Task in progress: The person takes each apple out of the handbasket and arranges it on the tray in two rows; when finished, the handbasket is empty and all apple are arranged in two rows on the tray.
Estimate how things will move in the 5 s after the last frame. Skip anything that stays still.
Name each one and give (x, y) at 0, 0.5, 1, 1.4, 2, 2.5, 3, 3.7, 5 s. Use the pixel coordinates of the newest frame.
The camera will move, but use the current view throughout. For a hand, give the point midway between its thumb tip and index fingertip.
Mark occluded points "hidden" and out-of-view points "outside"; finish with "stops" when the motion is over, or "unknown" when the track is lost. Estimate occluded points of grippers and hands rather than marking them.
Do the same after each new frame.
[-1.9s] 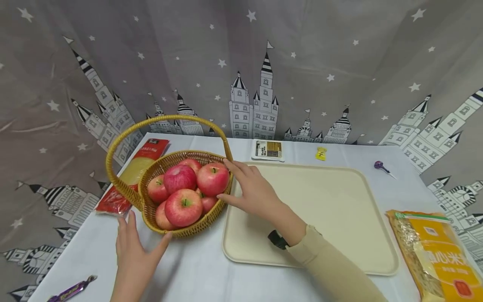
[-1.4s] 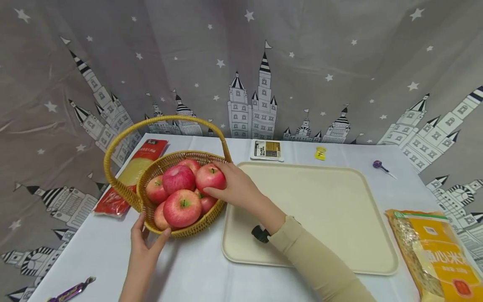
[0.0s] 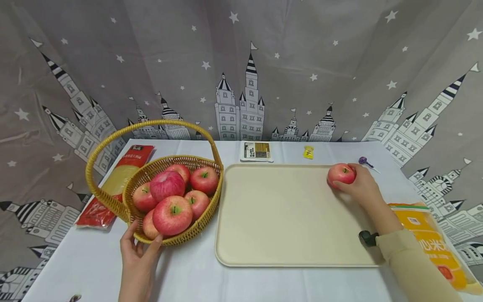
red apple: (172, 215) (172, 215) (172, 215) (173, 216) (198, 202) (298, 165) (308, 171) (313, 173) (313, 173)
right hand: (332, 174) (321, 159) (227, 179) (165, 215) (187, 196) (286, 159) (297, 164) (268, 157) (160, 181)

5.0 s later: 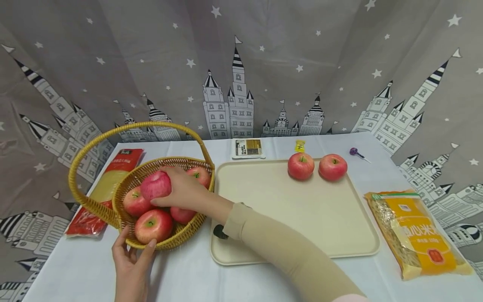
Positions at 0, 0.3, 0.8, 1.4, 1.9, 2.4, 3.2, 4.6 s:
dark pink streaked apple: (156, 187) (177, 175) (246, 158) (271, 167) stops
red apple: (183, 213) (183, 213) (183, 213) (183, 213) (183, 213) (183, 213) (180, 208) (234, 169)
right hand: (148, 183) (168, 173) (236, 158) (261, 165) (255, 163) (195, 180) (171, 209) (223, 165)

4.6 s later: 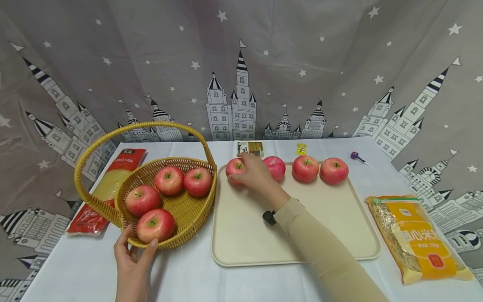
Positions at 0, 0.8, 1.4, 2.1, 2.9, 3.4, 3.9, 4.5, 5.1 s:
red apple: (155, 226) (155, 226) (152, 227) (187, 200) (330, 196) (349, 206) stops
right hand: (225, 166) (179, 189) (142, 224) (175, 197) (318, 192) (337, 199) (280, 179) (188, 178) (179, 180)

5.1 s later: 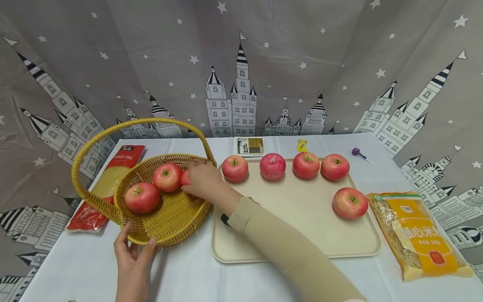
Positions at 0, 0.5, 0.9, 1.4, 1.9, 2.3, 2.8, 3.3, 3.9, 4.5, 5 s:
red apple: (189, 179) (185, 179) (205, 178) (296, 187) (305, 196) (306, 192) stops
red apple: (168, 178) (168, 178) (168, 178) (168, 178) (168, 178) (168, 178) (168, 178) (165, 175) (164, 175) (181, 177) (264, 192)
right hand: (179, 177) (174, 178) (193, 177) (282, 183) (292, 189) (255, 177) (182, 179) (161, 173) (156, 174) (174, 175) (255, 189)

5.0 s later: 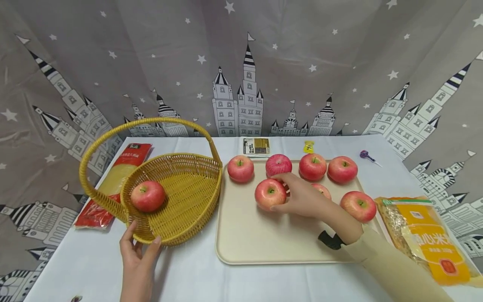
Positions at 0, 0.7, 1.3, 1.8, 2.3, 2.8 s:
red apple: (148, 196) (148, 196) (148, 196) (148, 197) (144, 196) (168, 187)
right hand: (261, 191) (257, 186) (178, 188) (141, 192) (136, 196) (159, 185)

